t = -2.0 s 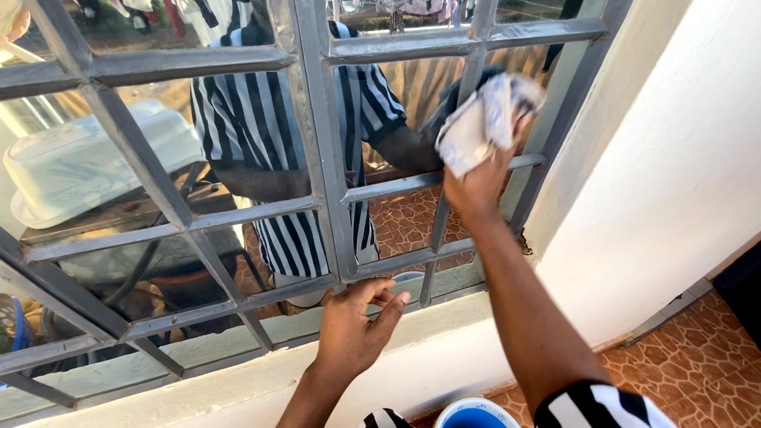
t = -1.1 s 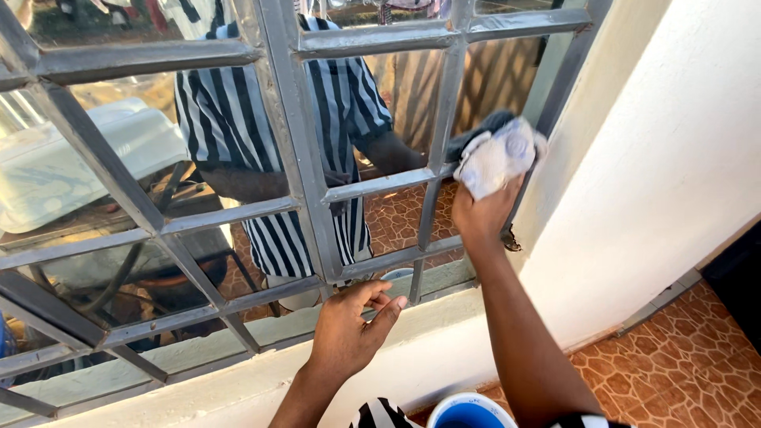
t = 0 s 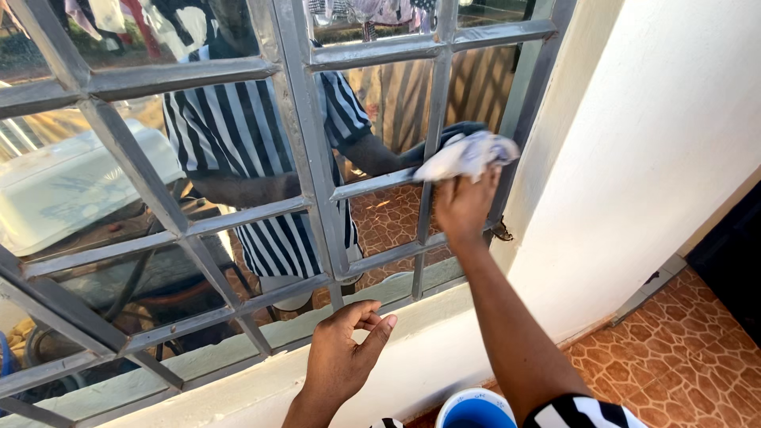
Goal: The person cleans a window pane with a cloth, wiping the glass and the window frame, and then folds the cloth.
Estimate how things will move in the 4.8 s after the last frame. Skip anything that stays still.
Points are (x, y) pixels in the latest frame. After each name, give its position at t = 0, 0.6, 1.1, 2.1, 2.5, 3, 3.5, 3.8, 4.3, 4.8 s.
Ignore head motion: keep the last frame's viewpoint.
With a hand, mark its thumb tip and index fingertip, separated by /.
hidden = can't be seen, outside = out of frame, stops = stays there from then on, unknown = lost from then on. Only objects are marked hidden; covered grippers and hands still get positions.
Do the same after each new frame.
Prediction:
white cloth with blue pattern: (470, 156) (466, 126) (470, 102) (466, 133) (452, 166) (485, 183) (494, 172) (446, 193) (438, 227) (441, 218)
left hand: (390, 323)/(378, 304) (384, 324)/(371, 304) (387, 330)/(374, 311) (391, 335)/(377, 318) (391, 338)/(376, 320) (386, 339)/(369, 322) (388, 345)/(373, 328) (390, 342)/(374, 326) (387, 339)/(371, 324) (399, 339)/(384, 323)
right hand: (448, 171)/(457, 147) (435, 139)/(453, 111) (440, 114)/(455, 87) (452, 151)/(465, 121) (437, 180)/(456, 155) (461, 184)/(489, 168) (462, 176)/(469, 165) (424, 198)/(426, 188) (420, 231)/(428, 214) (417, 230)/(421, 212)

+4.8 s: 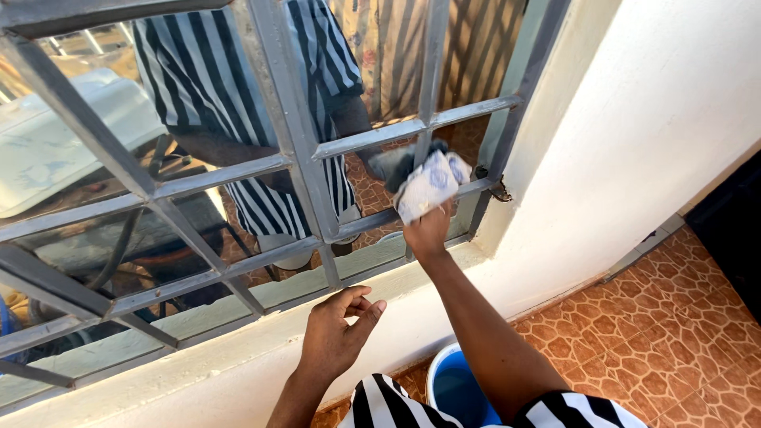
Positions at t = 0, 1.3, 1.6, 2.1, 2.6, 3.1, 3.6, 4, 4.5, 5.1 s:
white cloth with blue pattern: (430, 184) (482, 172) (483, 158) (406, 188) (391, 178) (329, 181) (380, 197) (397, 208) (342, 225) (405, 205)
left hand: (383, 309)/(369, 292) (371, 319)/(356, 304) (374, 318)/(359, 302) (363, 318)/(349, 301) (345, 317)/(331, 302) (346, 322)/(333, 307) (337, 324)/(324, 310) (338, 325)/(325, 309) (342, 326)/(330, 309) (308, 305)/(295, 292)
right hand: (405, 197)/(410, 178) (467, 154)/(475, 148) (462, 156)/(476, 154) (374, 198)/(389, 177) (345, 201)/(353, 186) (316, 207)/(325, 184) (351, 206)/(363, 175) (367, 222)/(381, 194) (324, 246)/(332, 235) (372, 220)/(385, 203)

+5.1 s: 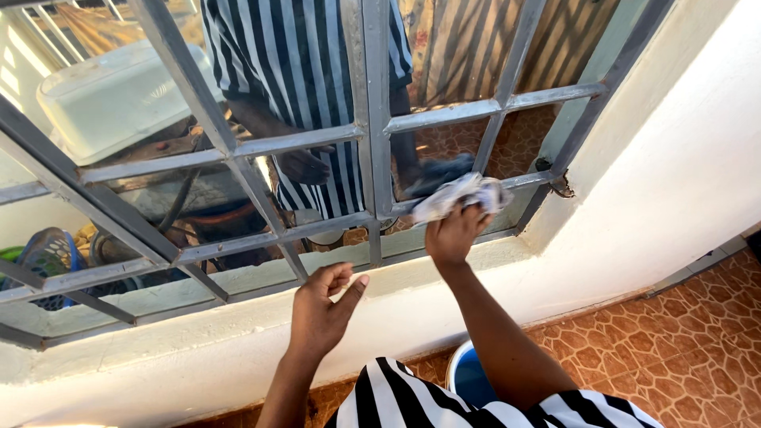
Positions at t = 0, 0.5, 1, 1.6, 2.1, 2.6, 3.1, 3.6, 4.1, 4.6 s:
white cloth with blue pattern: (461, 196) (440, 203) (420, 212) (428, 217) (458, 203) (455, 234) (424, 232) (434, 257) (335, 287) (411, 258)
left hand: (364, 281)/(350, 268) (367, 269)/(353, 256) (377, 277)/(365, 266) (380, 284)/(368, 269) (380, 286)/(369, 271) (379, 284)/(370, 272) (372, 284)/(362, 272) (332, 281)/(323, 272) (316, 295)/(307, 286) (306, 311)/(298, 304)
right hand: (426, 208)/(440, 192) (417, 213)/(435, 191) (404, 224)/(423, 208) (406, 222)/(424, 206) (448, 199)/(444, 194) (440, 230)/(444, 221) (431, 236)/(437, 222) (435, 264)/(451, 246) (331, 309)/(341, 278) (405, 273)/(410, 256)

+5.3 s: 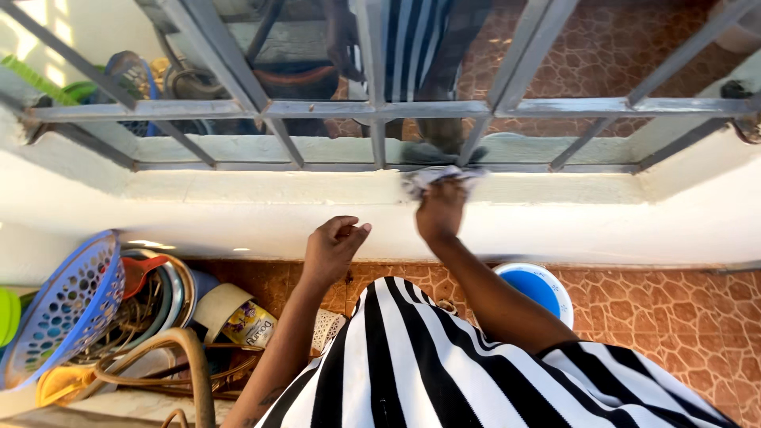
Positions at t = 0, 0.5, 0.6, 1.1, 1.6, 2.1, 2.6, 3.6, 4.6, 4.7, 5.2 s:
white cloth with blue pattern: (441, 180) (365, 182) (369, 181) (345, 179) (260, 189) (262, 186) (298, 192) (190, 184) (193, 185) (168, 188) (283, 190)
left hand: (367, 227)/(356, 224) (395, 217)/(380, 189) (391, 209)/(379, 184) (376, 188)/(358, 175) (287, 189)/(269, 179) (279, 194)/(274, 181) (312, 204)/(308, 187) (211, 195)/(200, 182) (211, 196)/(202, 184) (201, 191)/(184, 181) (283, 199)/(282, 190)
right hand: (425, 196)/(433, 185) (417, 207)/(420, 194) (437, 216)/(440, 203) (467, 212)/(478, 196) (433, 227)/(449, 189) (434, 234)/(451, 190) (388, 243)/(402, 199) (380, 254)/(385, 204) (382, 255)/(386, 204) stops

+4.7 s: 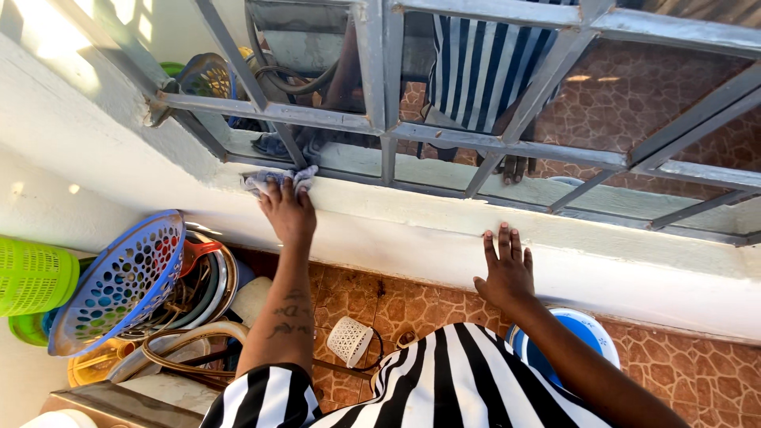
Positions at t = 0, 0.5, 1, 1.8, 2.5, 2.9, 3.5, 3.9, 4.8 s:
white cloth with blue pattern: (279, 181) (386, 200) (455, 208) (404, 199) (273, 180) (337, 193) (254, 175) (334, 194) (281, 188)
left hand: (309, 188)/(294, 176) (385, 209)/(384, 200) (461, 229)/(460, 212) (412, 216)/(403, 194) (289, 194)/(274, 179) (343, 209)/(336, 188) (268, 186)/(257, 171) (336, 208)/(331, 188) (307, 196)/(291, 183)
right hand: (476, 281)/(489, 231) (483, 280)/(491, 232) (489, 276)/(493, 232) (459, 258)/(471, 218) (406, 268)/(406, 214) (405, 269)/(405, 213) (405, 266)/(403, 213) (405, 267)/(404, 212) (444, 266)/(445, 221)

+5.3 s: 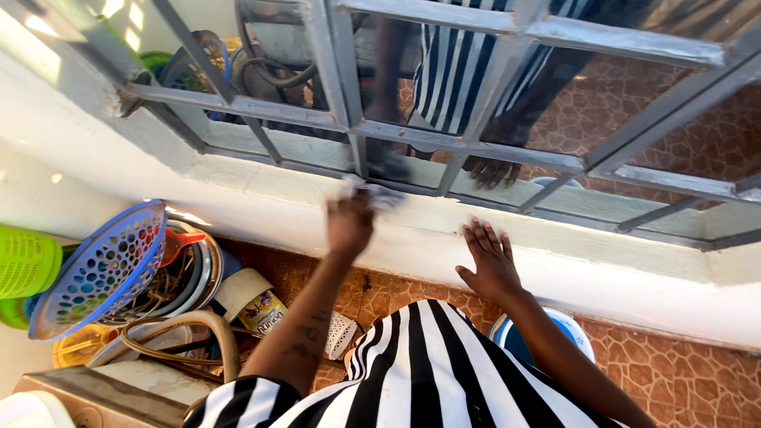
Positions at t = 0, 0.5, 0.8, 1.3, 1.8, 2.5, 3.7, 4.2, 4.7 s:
white cloth with blue pattern: (372, 195) (439, 209) (373, 193) (483, 222) (611, 234) (609, 232) (677, 238) (648, 231) (589, 224)
left hand: (371, 211)/(367, 193) (445, 234)/(443, 210) (388, 208)/(374, 187) (484, 240)/(481, 208) (447, 254)/(436, 250) (474, 255)/(464, 244) (457, 259)/(454, 218) stops
right hand: (458, 269)/(467, 226) (460, 270)/(471, 225) (462, 270)/(471, 226) (476, 256)/(502, 215) (614, 250)/(627, 237) (594, 238)/(618, 228) (657, 243)/(677, 242) (636, 245)/(651, 240) (583, 239)/(597, 234)

